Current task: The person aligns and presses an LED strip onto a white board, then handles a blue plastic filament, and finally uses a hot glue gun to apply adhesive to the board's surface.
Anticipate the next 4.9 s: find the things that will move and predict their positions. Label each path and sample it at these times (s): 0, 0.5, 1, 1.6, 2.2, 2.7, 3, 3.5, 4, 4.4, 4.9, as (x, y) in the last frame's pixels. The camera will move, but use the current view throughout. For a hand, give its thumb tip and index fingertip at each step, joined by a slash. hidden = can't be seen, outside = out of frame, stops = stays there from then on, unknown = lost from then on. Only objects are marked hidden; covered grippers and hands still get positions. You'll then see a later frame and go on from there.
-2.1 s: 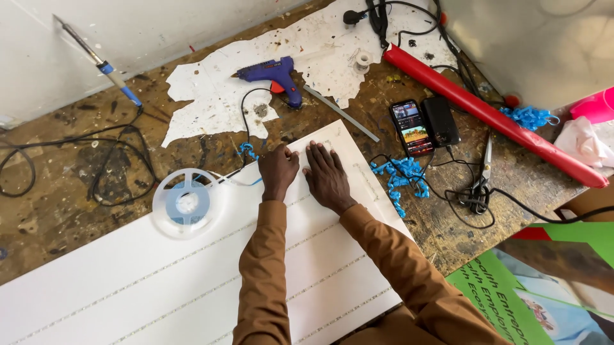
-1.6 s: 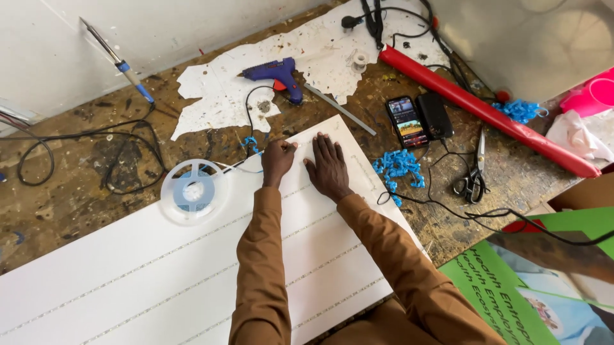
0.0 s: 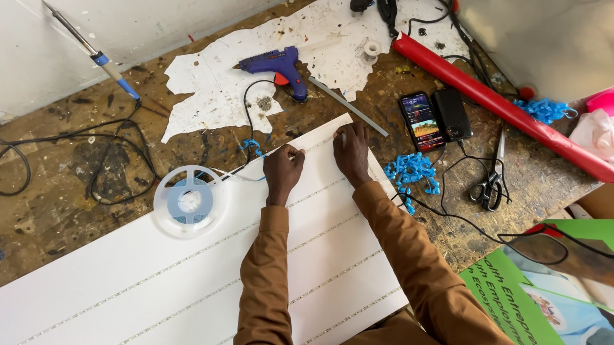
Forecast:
white plastic LED strip reel: (190, 201) (190, 201) (190, 201) (190, 201) (190, 201) (190, 201) (190, 201) (202, 215) (207, 223) (197, 250) (187, 267)
white LED strip: (307, 149) (305, 149) (303, 148) (302, 147) (276, 171) (277, 183) (266, 174) (251, 173) (251, 173) (261, 196) (262, 205)
left hand: (302, 151)/(299, 156) (299, 150)/(297, 155) (304, 149)/(297, 154) (300, 145)/(291, 151) (265, 182)/(262, 193) (263, 201)/(263, 209) (248, 188)/(247, 189) (167, 220)/(173, 215) (185, 240)/(151, 219) (160, 260)/(144, 238) (159, 299)/(128, 260)
right hand: (337, 133)/(339, 135) (338, 136)/(340, 135) (307, 167)/(302, 154) (314, 162)/(318, 140) (316, 163)/(320, 142) (317, 168)/(320, 148) (315, 166)/(318, 147) (278, 220)/(286, 196) (221, 269)/(229, 244) (219, 278)/(242, 249) (221, 258)/(219, 248)

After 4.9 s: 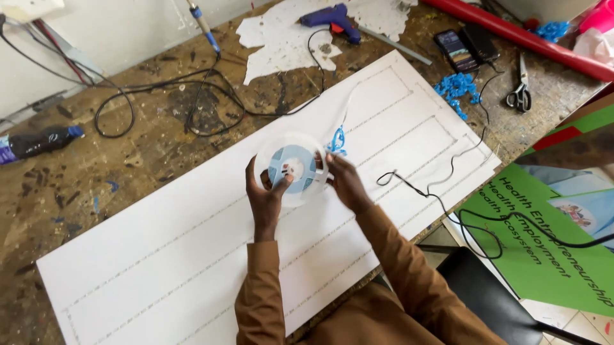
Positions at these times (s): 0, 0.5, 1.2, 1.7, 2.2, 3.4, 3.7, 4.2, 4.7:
white plastic LED strip reel: (292, 169) (262, 187) (253, 195) (250, 190) (285, 188) (93, 253) outside (27, 308) (27, 308)
white LED strip: (343, 117) (360, 110) (342, 146) (342, 142) (365, 178) (285, 187) (265, 181) (270, 193) (270, 193)
curly blue backing tape: (337, 142) (385, 109) (374, 140) stops
left hand: (294, 170)/(259, 148) (261, 190)/(249, 169) (248, 204)/(239, 182) (236, 208)/(238, 193) (274, 198)/(284, 184) (73, 284)/(70, 273) (31, 308)/outside (218, 256)/(219, 238) (341, 181)/(337, 156)
right hand: (325, 152)/(315, 153) (389, 106)/(375, 105) (307, 166)/(296, 160) (341, 163)/(338, 126) (305, 190)/(297, 172) (217, 258)/(215, 221) (191, 296)/(184, 262) (233, 256)/(235, 232) (365, 155)/(375, 131)

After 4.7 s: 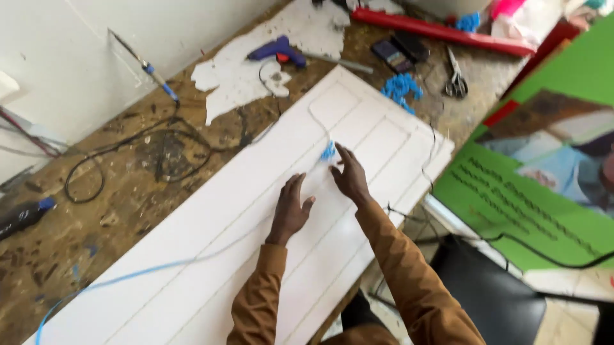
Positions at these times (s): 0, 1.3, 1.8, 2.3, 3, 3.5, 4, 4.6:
white LED strip: (264, 225) (272, 217) (254, 197) (249, 190) (238, 186) (272, 201) (267, 212) (252, 209)
curly blue backing tape: (328, 151) (253, 242) (277, 228) (303, 246) (321, 216) (280, 209) (319, 252) (290, 271)
left hand: (312, 196)/(304, 174) (267, 207)/(274, 209) (244, 209)/(247, 211) (240, 201)/(242, 203) (222, 199)/(229, 197) (256, 214)/(261, 213) (240, 214)/(255, 214) (230, 226)/(240, 228)
right hand: (331, 167)/(335, 144) (242, 282)/(243, 279) (282, 263)/(279, 266) (323, 275)/(301, 234) (335, 234)/(327, 212) (269, 191)/(281, 171) (252, 233)/(243, 228) (263, 226)/(261, 224)

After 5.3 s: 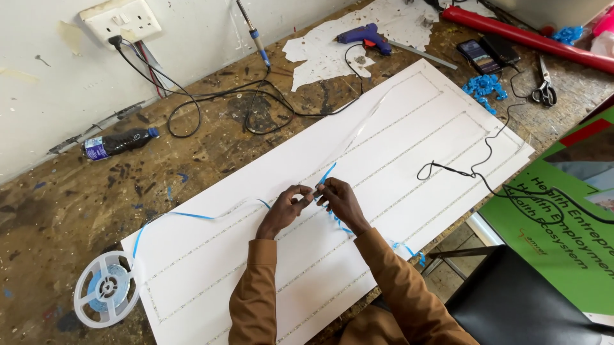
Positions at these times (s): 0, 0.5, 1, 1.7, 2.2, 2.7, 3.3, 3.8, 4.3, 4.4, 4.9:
white LED strip: (314, 192) (301, 198) (295, 211) (271, 209) (285, 197) (289, 204) (253, 205) (242, 192) (226, 192) (218, 194) (211, 206)
curly blue backing tape: (350, 231) (366, 235) (351, 256) (322, 248) (248, 227) (266, 247) (255, 251) stops
left hand: (311, 196)/(313, 190) (305, 189)/(313, 192) (300, 210)/(308, 213) (265, 210)/(276, 211) (100, 254)/(101, 243) (280, 210)/(287, 228) (247, 208)/(249, 211) (205, 222)/(209, 222) (161, 232)/(168, 228) (157, 234)/(164, 228) (150, 250)/(158, 240)
right hand: (318, 185)/(317, 192) (290, 231)/(288, 231) (263, 291)/(261, 296) (281, 204)/(273, 195) (298, 182)/(293, 192) (289, 193)/(283, 201) (292, 229)/(284, 220) (274, 230)/(269, 220) (197, 255)/(205, 229) (197, 257)/(205, 230) (209, 266)/(214, 245)

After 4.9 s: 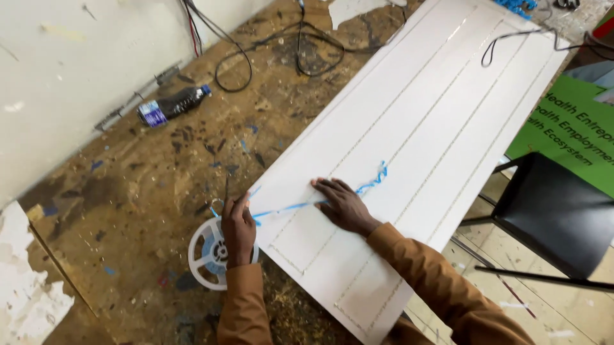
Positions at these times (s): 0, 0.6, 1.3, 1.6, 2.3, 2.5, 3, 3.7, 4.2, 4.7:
white LED strip: (293, 151) (270, 186) (274, 195) (275, 194) (279, 187) (275, 181) (281, 173) (269, 194) (274, 176) (281, 167)
curly blue backing tape: (321, 201) (321, 201) (266, 227) (245, 234) (267, 230) stops
left hand: (244, 205)/(249, 194) (238, 218)/(240, 208) (201, 244)/(205, 233) (178, 254)/(180, 239) (282, 194)/(283, 191) (270, 179)/(278, 186) (248, 206)/(252, 198) (246, 208)/(250, 213) (236, 217)/(240, 219) (234, 213)/(237, 218)
right hand: (315, 204)/(313, 184) (271, 192)/(276, 178) (266, 196)/(265, 198) (267, 198)/(264, 198) (267, 208)/(261, 211) (261, 218)/(257, 215) (286, 187)/(281, 183) (264, 196)/(260, 201) (285, 197)/(277, 194) (289, 194)/(284, 167)

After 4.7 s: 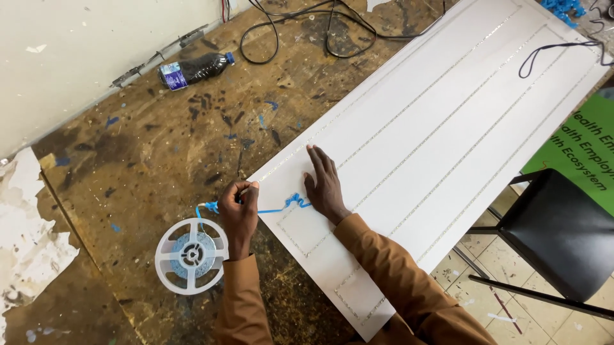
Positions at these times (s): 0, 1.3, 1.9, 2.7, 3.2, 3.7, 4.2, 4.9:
white LED strip: (305, 146) (365, 141) (367, 144) (374, 152) (390, 120) (469, 79) (453, 73) (450, 79)
left hand: (252, 185)/(254, 190) (273, 192)/(276, 198) (280, 192)/(282, 196) (280, 192)/(282, 195) (280, 174)/(284, 182) (298, 141)/(277, 131) (378, 104)/(373, 106) (400, 79)/(388, 80)
right hand: (308, 175)/(308, 146) (368, 136)/(365, 127) (368, 138)/(364, 132) (377, 148)/(374, 141) (389, 114)/(388, 117) (470, 75)/(464, 73) (471, 53)/(472, 79) (457, 30)/(461, 21)

